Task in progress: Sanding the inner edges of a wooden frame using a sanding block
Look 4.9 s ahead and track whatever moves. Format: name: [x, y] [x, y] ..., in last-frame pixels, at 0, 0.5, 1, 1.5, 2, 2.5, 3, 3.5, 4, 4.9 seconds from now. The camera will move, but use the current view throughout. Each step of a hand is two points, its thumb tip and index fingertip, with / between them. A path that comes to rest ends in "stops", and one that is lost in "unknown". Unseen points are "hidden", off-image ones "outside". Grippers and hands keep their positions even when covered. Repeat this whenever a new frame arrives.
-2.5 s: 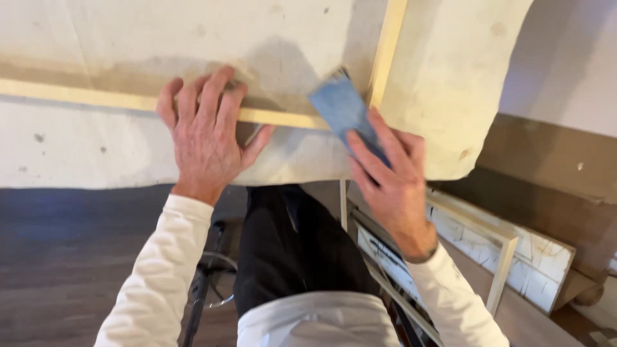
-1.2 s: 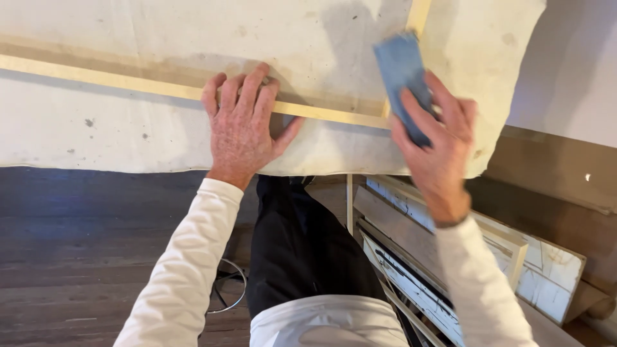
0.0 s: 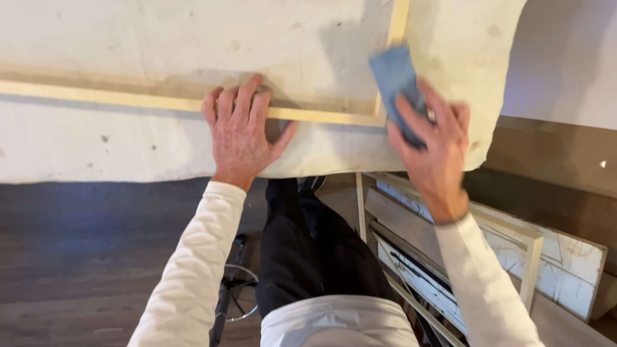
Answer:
blue sanding block: [404, 99] [366, 123] [379, 85] [391, 108] [353, 109] [405, 98] [352, 116] [381, 81] [375, 112] [355, 128]
right hand: [384, 125]/[386, 105] [365, 136]/[361, 118] [370, 116]/[372, 97] [375, 129]/[374, 110] [356, 127]/[353, 109] [385, 123]/[389, 103] [357, 131]/[358, 110] [367, 111]/[373, 93] [361, 132]/[368, 112] [352, 141]/[355, 123]

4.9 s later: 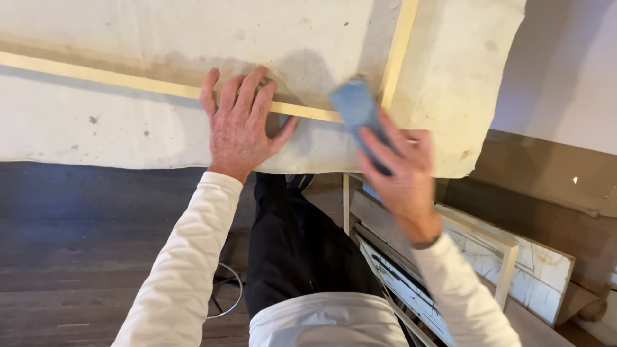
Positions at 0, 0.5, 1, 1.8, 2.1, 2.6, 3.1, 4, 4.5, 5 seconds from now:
blue sanding block: [365, 127] [389, 82] [380, 120] [395, 75] [397, 78] [384, 120] [375, 102] [372, 91] [402, 108] [372, 104]
right hand: [361, 140]/[366, 123] [378, 113]/[384, 96] [373, 139]/[378, 120] [380, 103]/[383, 94] [378, 109]/[389, 91] [370, 137]/[381, 117] [372, 126]/[379, 106] [385, 135]/[371, 104] [401, 145]/[390, 113] [384, 140]/[371, 107]

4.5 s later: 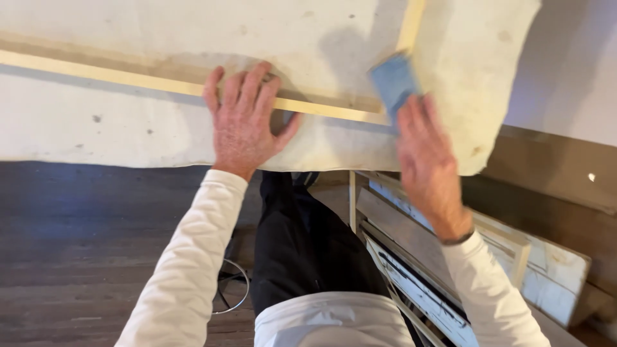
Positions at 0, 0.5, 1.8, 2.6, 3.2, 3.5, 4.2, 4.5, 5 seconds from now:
blue sanding block: [404, 101] [373, 97] [382, 110] [377, 107] [373, 122] [373, 117] [380, 223] [396, 228] [445, 206]
left hand: [303, 108]/[273, 77] [301, 106]/[273, 80] [300, 106]/[272, 81] [301, 110]/[272, 79] [302, 108]/[274, 79] [302, 103]/[274, 77] [346, 122]/[360, 108] [376, 114]/[392, 102] [368, 115]/[388, 99]
right hand: [404, 140]/[392, 107] [386, 135]/[371, 101] [385, 140]/[378, 113] [378, 132]/[378, 107] [380, 143]/[375, 120] [384, 145]/[374, 119] [413, 250]/[392, 227] [411, 250]/[405, 226] [453, 221]/[449, 194]

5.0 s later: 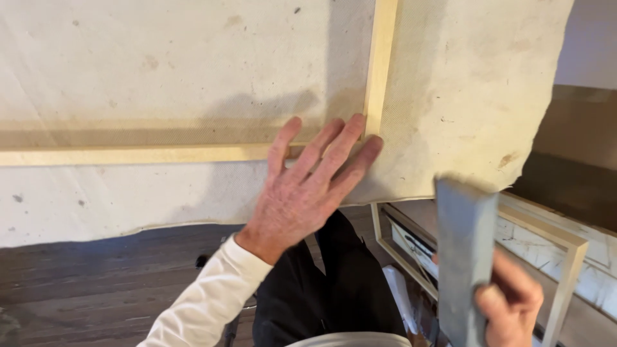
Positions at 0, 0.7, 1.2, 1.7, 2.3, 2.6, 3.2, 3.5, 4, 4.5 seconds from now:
blue sanding block: [465, 262] [377, 101] [365, 124] [358, 139] [380, 130] [384, 110] [390, 139] [375, 154] [325, 155] [341, 101]
left hand: [344, 152]/[364, 135] [251, 158]/[207, 118] [235, 163]/[199, 129] [239, 162]/[203, 129] [239, 164]/[205, 131] [239, 164]/[204, 132] [238, 168]/[204, 134] [237, 172]/[201, 135] [235, 168]/[203, 133] [232, 166]/[198, 132]
right hand: [476, 290]/[470, 240] [372, 158]/[363, 129] [369, 171]/[350, 144] [367, 181]/[348, 157] [382, 184]/[361, 154] [383, 168]/[361, 135] [389, 194]/[365, 163] [380, 199]/[358, 169] [356, 192]/[329, 168] [363, 177]/[340, 144]

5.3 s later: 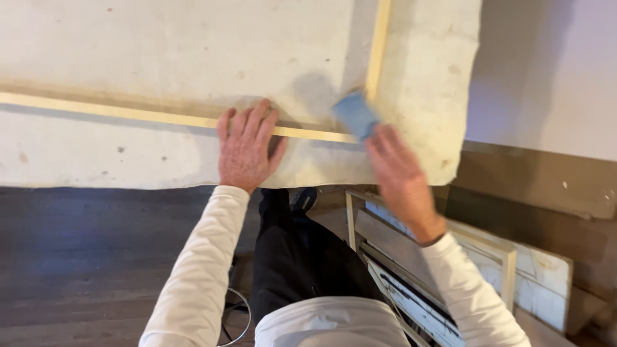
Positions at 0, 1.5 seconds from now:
blue sanding block: [366, 129] [343, 138]
right hand: [372, 159]/[362, 139] [352, 160]/[344, 140]

